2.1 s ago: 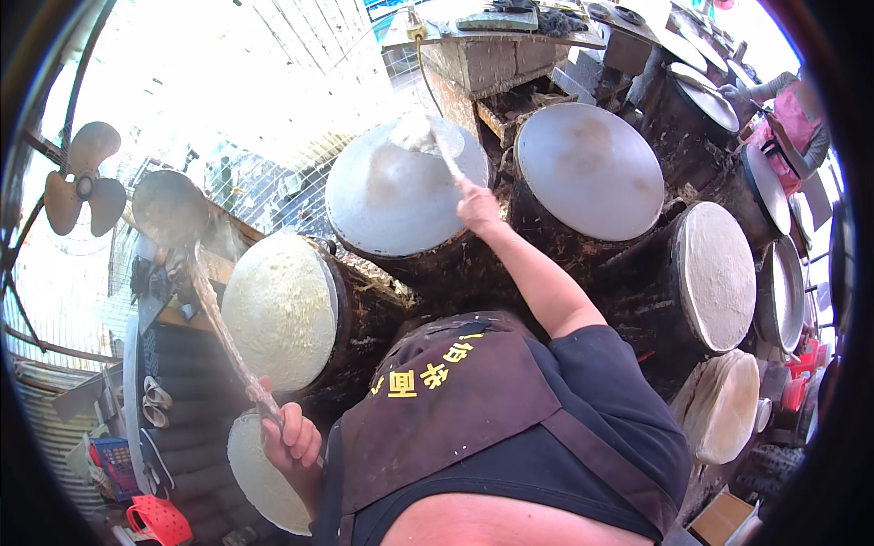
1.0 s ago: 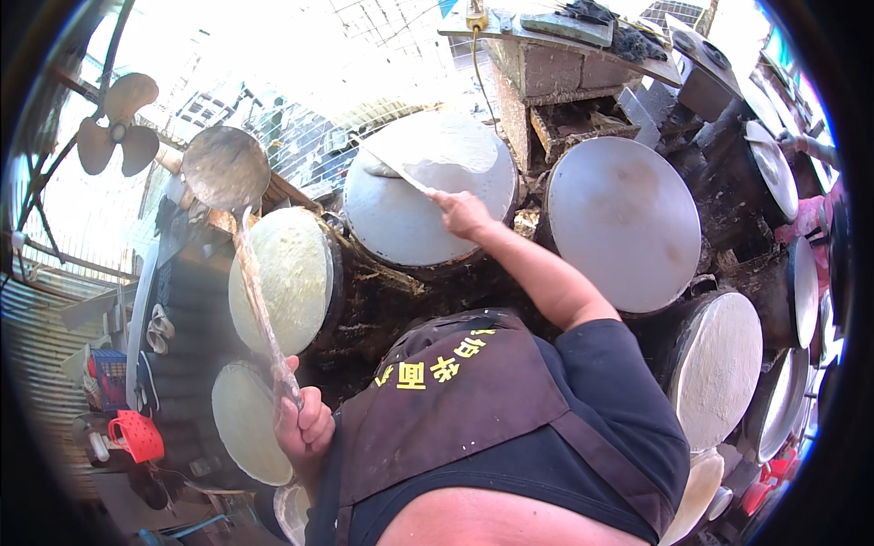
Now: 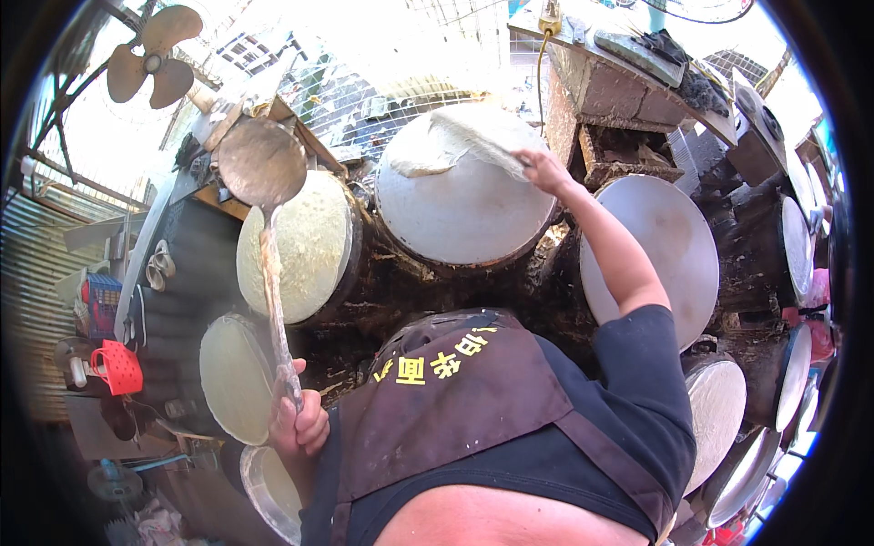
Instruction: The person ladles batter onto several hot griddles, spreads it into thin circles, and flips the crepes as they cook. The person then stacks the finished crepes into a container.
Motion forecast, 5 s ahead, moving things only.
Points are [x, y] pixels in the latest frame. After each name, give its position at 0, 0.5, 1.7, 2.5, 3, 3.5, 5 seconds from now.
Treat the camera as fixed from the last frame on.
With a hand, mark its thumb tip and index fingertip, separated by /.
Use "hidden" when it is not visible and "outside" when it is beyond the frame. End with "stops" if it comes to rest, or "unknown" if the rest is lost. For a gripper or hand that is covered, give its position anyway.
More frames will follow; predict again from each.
long-handled metal ladle: [269, 239] [277, 226] [306, 226] [266, 270] [291, 274] [324, 248] [348, 221]
long flat batter spreader: [489, 143] [462, 132] [516, 223] [468, 244] [450, 257] [501, 237] [548, 199]
left hand: [276, 400]/[295, 361] [282, 398]/[304, 356] [307, 404]/[333, 365] [248, 393]/[274, 360] [254, 398]/[285, 367] [276, 394]/[304, 358] [297, 367]/[330, 334]
right hand: [529, 169]/[508, 151] [513, 166]/[496, 154] [594, 217]/[581, 218] [489, 310]/[489, 285] [484, 315]/[482, 291] [531, 287]/[530, 265] [543, 241]/[549, 212]

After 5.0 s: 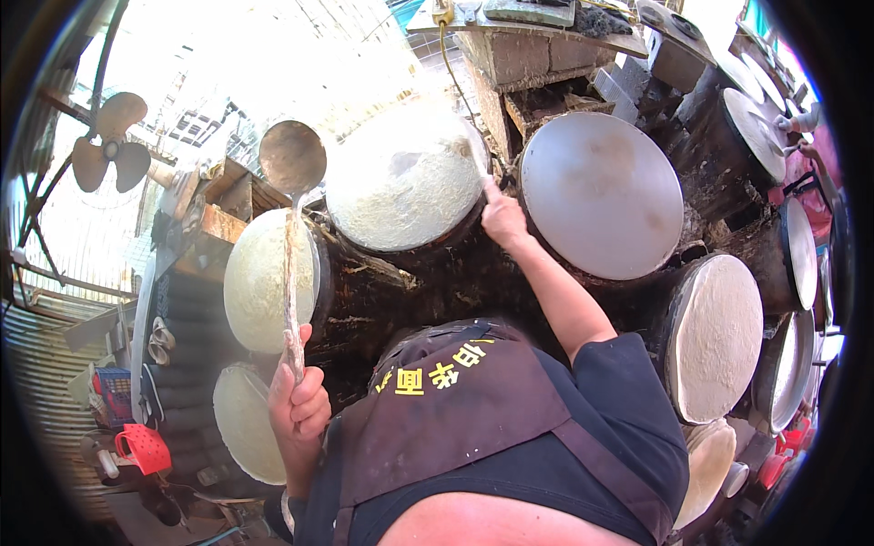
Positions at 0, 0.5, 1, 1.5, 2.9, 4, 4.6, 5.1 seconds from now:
long-handled metal ladle: [294, 225] [290, 236] [306, 250] [332, 242] [334, 293] outside outside outside
long flat batter spreader: [482, 167] [436, 188] [410, 183] [421, 191] [418, 241] outside outside outside
left hand: [280, 365]/[305, 331] [280, 371]/[304, 337] [292, 382]/[315, 351] [318, 311]/[337, 293] [342, 378]/[354, 348] outside outside outside
right hand: [491, 206]/[488, 178] [457, 224]/[448, 200] [447, 205]/[427, 186] [495, 212]/[466, 201] [474, 258]/[450, 240] outside outside unknown

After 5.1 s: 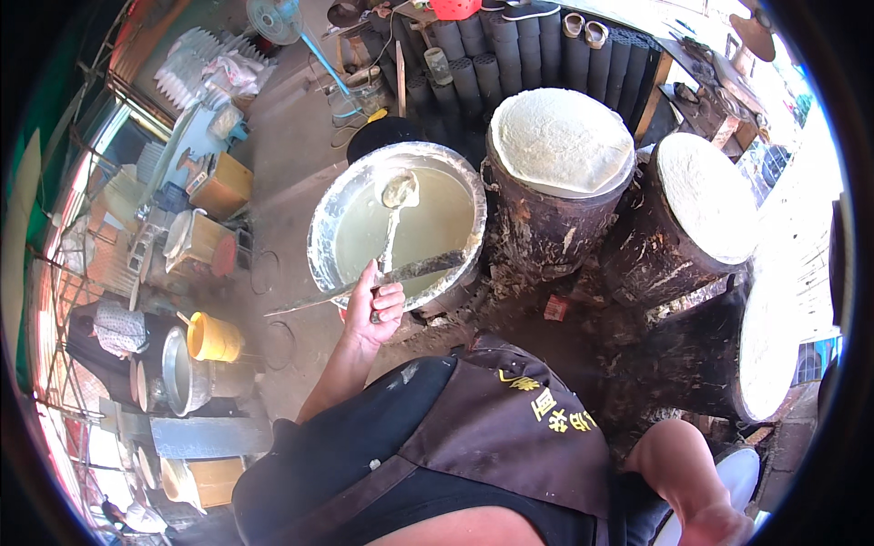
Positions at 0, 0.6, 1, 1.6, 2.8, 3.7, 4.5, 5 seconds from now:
long-handled metal ladle: [393, 221] [402, 225] [413, 269] [423, 258] [361, 216] [676, 384] outside hidden
long flat batter spreader: [376, 280] [379, 267] [476, 248] [493, 264] [440, 259] [641, 419] outside outside
left hand: [370, 262]/[384, 271] [390, 283]/[395, 272] [397, 310]/[397, 289] [402, 290]/[409, 272] [339, 264]/[348, 249] [606, 355]/[625, 364] [697, 524]/[706, 528] [755, 496]/[763, 493]

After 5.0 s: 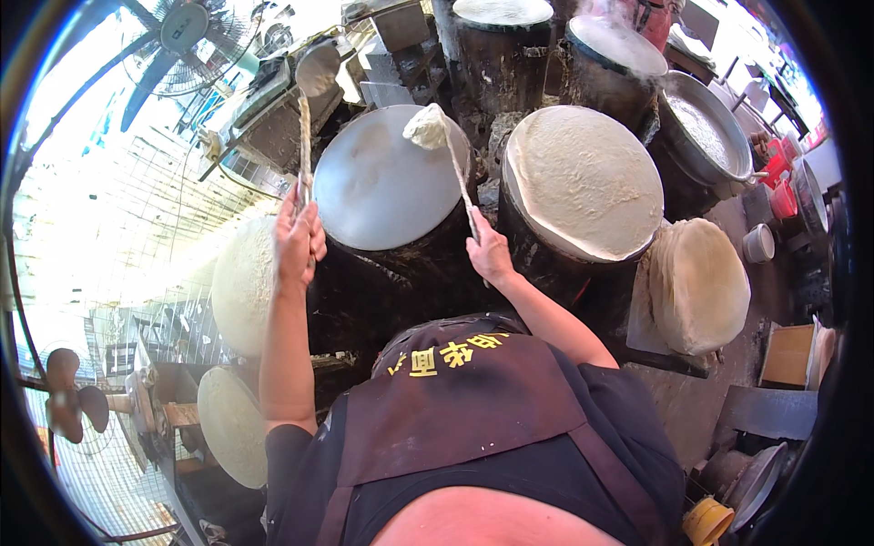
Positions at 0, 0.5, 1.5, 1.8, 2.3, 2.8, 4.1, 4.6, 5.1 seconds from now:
long-handled metal ladle: [305, 112] [224, 235] [196, 262] [209, 249] [219, 241] [201, 264] [219, 262] [218, 263] [231, 239]
long flat batter spreader: [460, 180] [416, 158] [392, 146] [375, 149] [366, 159] [381, 149] [385, 162] [380, 168] [445, 145]
left hand: [312, 204]/[305, 183] [228, 368]/[240, 332] [227, 399]/[235, 361] [238, 396]/[247, 357] [247, 385]/[259, 345] [257, 402]/[258, 354] [272, 399]/[280, 356] [270, 401]/[282, 354] [246, 379]/[265, 337]
right hand: [470, 240]/[476, 208] [433, 215]/[438, 189] [430, 184]/[421, 160] [415, 187]/[406, 165] [424, 179]/[407, 164] [444, 155]/[421, 143] [444, 146]/[424, 148] [449, 137]/[431, 139] [507, 206]/[491, 181]

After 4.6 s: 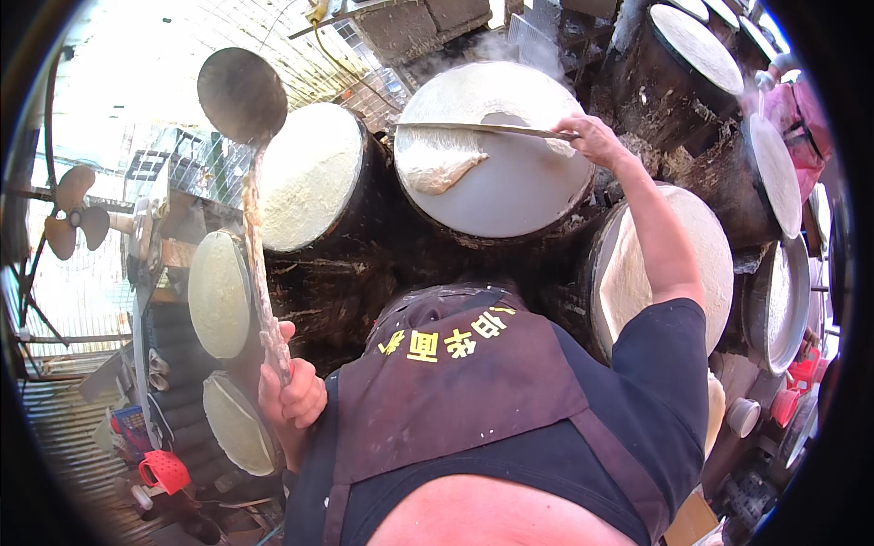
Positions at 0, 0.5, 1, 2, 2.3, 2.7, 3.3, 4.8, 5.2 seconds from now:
long-handled metal ladle: [251, 184] [276, 161] [253, 173] [311, 168] [345, 154] [360, 140] [378, 142] [366, 198] [378, 196]
long flat batter spreader: [492, 128] [574, 161] [472, 238] [506, 219] [561, 179] [562, 120] [582, 137] [532, 134] [547, 210]
left hand: [257, 362]/[286, 315] [241, 322]/[276, 284] [212, 305]/[251, 272] [245, 307]/[288, 277] [257, 299]/[306, 269] [265, 304]/[315, 270] [274, 296]/[323, 263] [312, 300]/[348, 277] [334, 260]/[362, 248]
right hand: [581, 146]/[562, 135] [589, 265]/[593, 230] [470, 285]/[481, 256] [531, 277]/[538, 249] [562, 230]/[572, 204] [576, 182]/[583, 158] [564, 210]/[582, 183] [556, 196]/[548, 163] [568, 263]/[568, 228]

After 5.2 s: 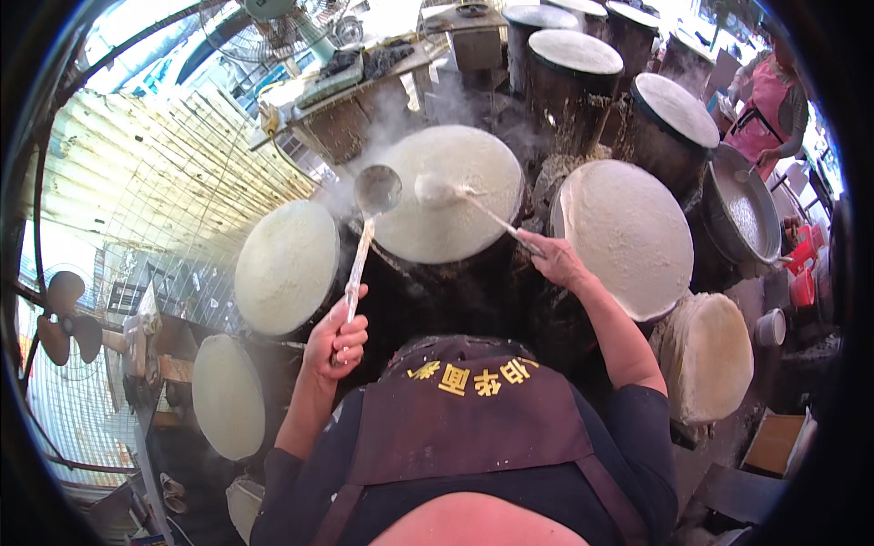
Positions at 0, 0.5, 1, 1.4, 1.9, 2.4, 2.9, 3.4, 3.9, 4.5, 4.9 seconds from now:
long-handled metal ladle: [366, 239] [381, 205] [387, 226] [353, 286] [334, 291] [362, 297] [425, 317] [463, 277] [479, 262] [541, 253] [581, 258]
long flat batter spreader: [500, 222] [484, 242] [472, 258] [449, 263] [412, 320] [447, 306] [398, 264] [388, 350] [404, 339] [462, 330] [508, 331]
large round pale crepe: [627, 238] [627, 238] [627, 238] [627, 238] [627, 238] [627, 238] [627, 238] [627, 238] [641, 242] [738, 277] [689, 354]
left hand: [341, 302]/[362, 288] [380, 253]/[382, 241] [341, 270]/[367, 264] [307, 343]/[326, 331] [309, 341]/[325, 323] [326, 346]/[347, 326] [359, 351]/[388, 342] [398, 330]/[422, 321] [414, 317]/[436, 307] [466, 308]/[488, 296] [502, 301]/[531, 311]
right hand: [535, 256]/[522, 229] [474, 303]/[488, 272] [473, 310]/[480, 277] [474, 311]/[465, 281] [468, 385]/[461, 349] [460, 383]/[466, 350] [441, 353]/[438, 317] [517, 248]/[534, 220] [607, 192]/[611, 186] [790, 312]/[798, 304] [706, 413]/[711, 416]

